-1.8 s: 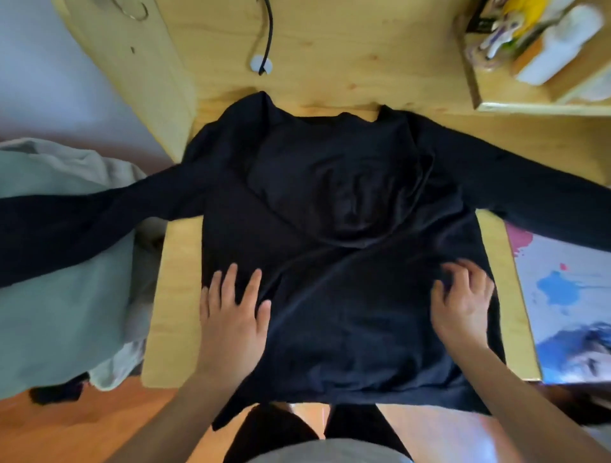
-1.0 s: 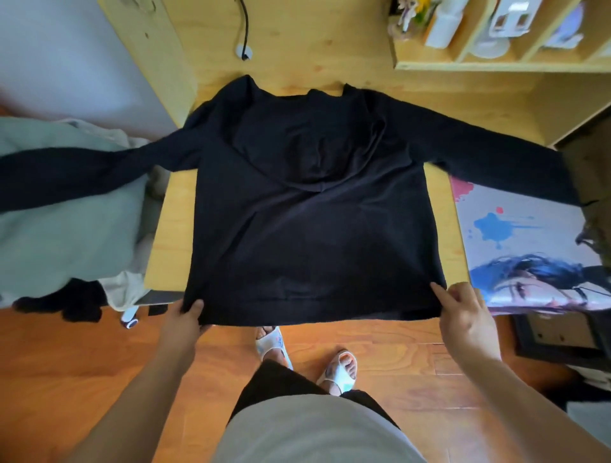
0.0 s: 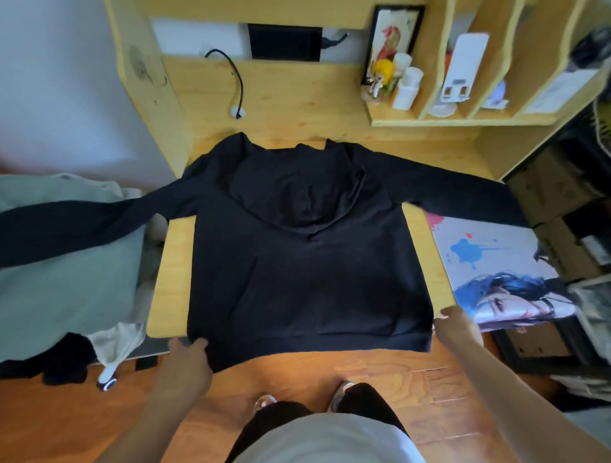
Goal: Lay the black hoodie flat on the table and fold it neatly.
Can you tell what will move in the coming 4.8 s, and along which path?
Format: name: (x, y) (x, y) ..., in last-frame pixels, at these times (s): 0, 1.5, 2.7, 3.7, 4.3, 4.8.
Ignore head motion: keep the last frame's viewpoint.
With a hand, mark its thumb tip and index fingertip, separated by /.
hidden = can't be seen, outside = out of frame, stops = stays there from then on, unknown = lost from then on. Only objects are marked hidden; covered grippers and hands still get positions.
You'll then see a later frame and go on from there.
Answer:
black hoodie: (304, 243) (328, 222) (306, 234) (314, 238) (316, 233) (313, 228)
left hand: (201, 364)/(206, 340) (361, 247)/(353, 229) (294, 220)/(275, 211) (235, 194)/(235, 184) (285, 193)/(274, 177) (239, 199)/(237, 180)
right hand: (438, 325)/(440, 318) (525, 186)/(522, 180) (398, 227)/(403, 208) (395, 176)/(400, 182) (357, 183)/(368, 169) (254, 186)/(251, 178)

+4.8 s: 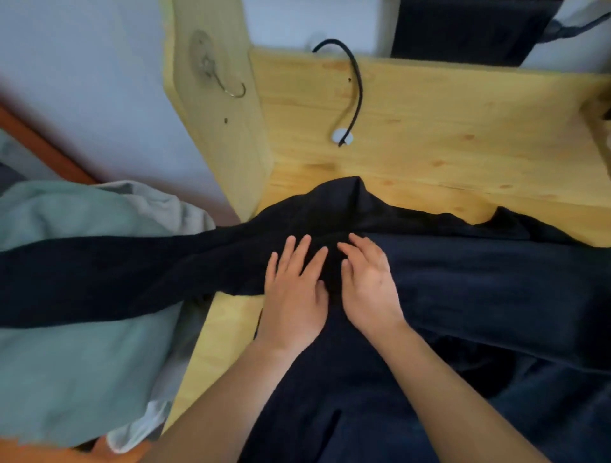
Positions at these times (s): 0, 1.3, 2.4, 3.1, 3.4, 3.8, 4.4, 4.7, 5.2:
black hoodie: (439, 368) (355, 361) (442, 379) (432, 366) (423, 351) (419, 347) (390, 354) (376, 368) (408, 362)
left hand: (320, 281)/(323, 247) outside (283, 303)/(293, 252) (350, 266)/(335, 234) (347, 246)/(337, 215) (365, 291)/(351, 255) (394, 276)/(386, 237) (344, 357)/(328, 316) (360, 338)/(358, 297)
right hand: (347, 261)/(344, 244) (204, 305)/(223, 244) outside (510, 283)/(521, 252) (506, 285)/(522, 256) (506, 272)/(520, 246) (543, 369)/(586, 350) (523, 345)/(547, 312) (509, 313)/(524, 281)

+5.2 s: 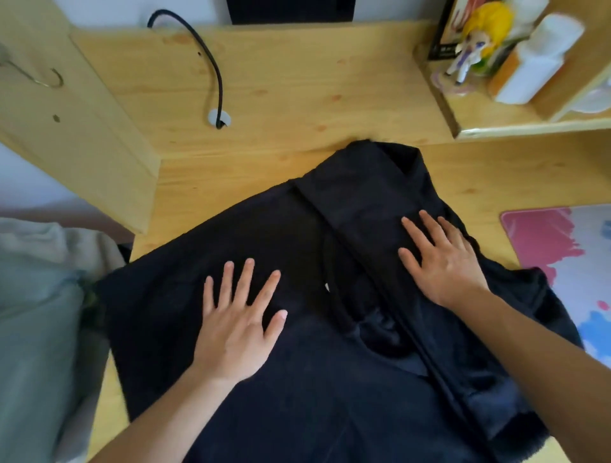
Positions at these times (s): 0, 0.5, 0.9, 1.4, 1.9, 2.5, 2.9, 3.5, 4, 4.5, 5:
black hoodie: (329, 320) (351, 293) (355, 303) (366, 313) (359, 323) (338, 384) (337, 400) (353, 313) (360, 307) (365, 319) (357, 320)
left hand: (280, 313)/(272, 275) (275, 272)/(267, 235) (163, 434)/(121, 407) outside outside outside outside (308, 370)/(293, 321) (157, 372)/(145, 388) (148, 398)/(135, 384) (129, 435)/(114, 401)
right hand: (404, 249)/(411, 218) (441, 242)/(461, 218) (448, 265)/(456, 246) (553, 448)/(541, 458) outside/(541, 455) outside outside (466, 338)/(473, 302) (453, 320)/(459, 298) (419, 325)/(424, 288) (354, 336)/(340, 321)

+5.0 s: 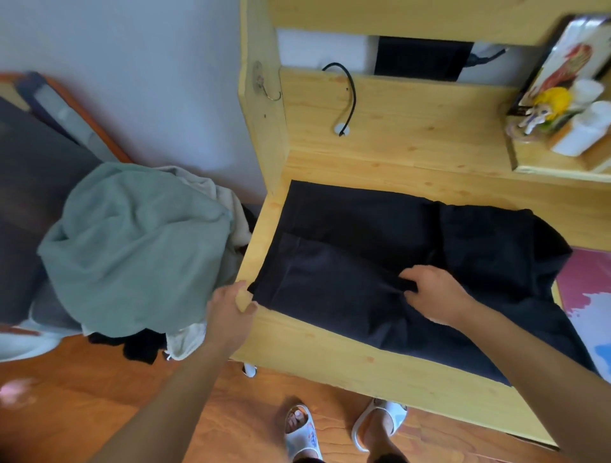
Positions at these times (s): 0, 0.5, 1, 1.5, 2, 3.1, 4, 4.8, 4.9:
black hoodie: (411, 277) (404, 286) (395, 305) (389, 311) (386, 302) (389, 307) (390, 302) (362, 293) (365, 293)
left hand: (255, 303)/(248, 284) (293, 304)/(292, 310) (251, 369)/(246, 352) (289, 355)/(289, 353) (240, 302)/(247, 311) (234, 369)/(243, 373) (232, 377)/(239, 372) (230, 368)/(225, 358) (233, 368)/(229, 361)
right hand: (406, 288)/(397, 279) (429, 354)/(424, 316) (423, 367)/(403, 345) (270, 303)/(290, 293) (255, 307)/(256, 277) (341, 283)/(346, 261) (377, 313)/(384, 313) (292, 180)/(301, 165) (299, 187)/(301, 169)

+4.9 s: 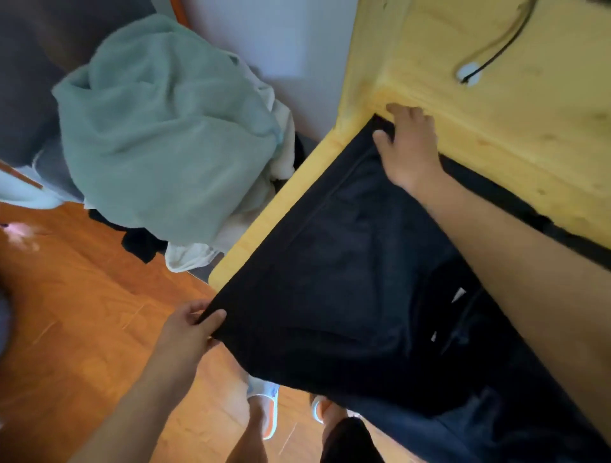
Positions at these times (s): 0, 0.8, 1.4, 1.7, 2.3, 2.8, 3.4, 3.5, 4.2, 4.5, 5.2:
black hoodie: (411, 296) (430, 318) (427, 340) (436, 355) (492, 340) (468, 296) (473, 302) (468, 300) (442, 289) (456, 291) (444, 313)
left hand: (223, 311)/(222, 301) (227, 321)/(231, 307) (218, 324)/(225, 308) (212, 318)/(218, 302) (236, 241)/(251, 230) (370, 292)/(370, 256) (366, 225)/(363, 197) (358, 225)/(354, 196) (410, 162)/(415, 141) (420, 156)/(410, 151) (391, 263)/(411, 243)
right hand: (381, 130)/(393, 108) outside outside outside outside (572, 413)/(581, 386) (555, 346)/(574, 324) (534, 344)/(550, 324) (569, 261)/(590, 249) (598, 281)/outside outside

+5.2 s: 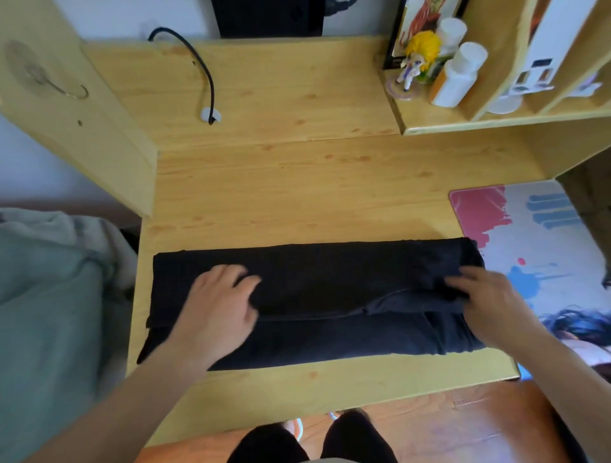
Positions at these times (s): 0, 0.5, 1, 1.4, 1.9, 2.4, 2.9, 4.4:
black hoodie: (320, 301) (332, 302) (324, 304) (284, 312) (365, 291) (390, 300) (389, 302) (375, 292)
left hand: (255, 302)/(261, 272) (314, 287)/(306, 256) (199, 314)/(161, 319) (125, 308)/(121, 312) (417, 282)/(390, 256) (342, 368)/(306, 311) (377, 344)/(367, 307) (350, 317)/(326, 319)
right hand: (462, 295)/(450, 275) (404, 257)/(425, 234) (353, 295)/(363, 265) (330, 306)/(342, 270) (421, 238)/(378, 247) (427, 272)/(427, 247) (454, 291)/(448, 284) (425, 301)/(443, 292)

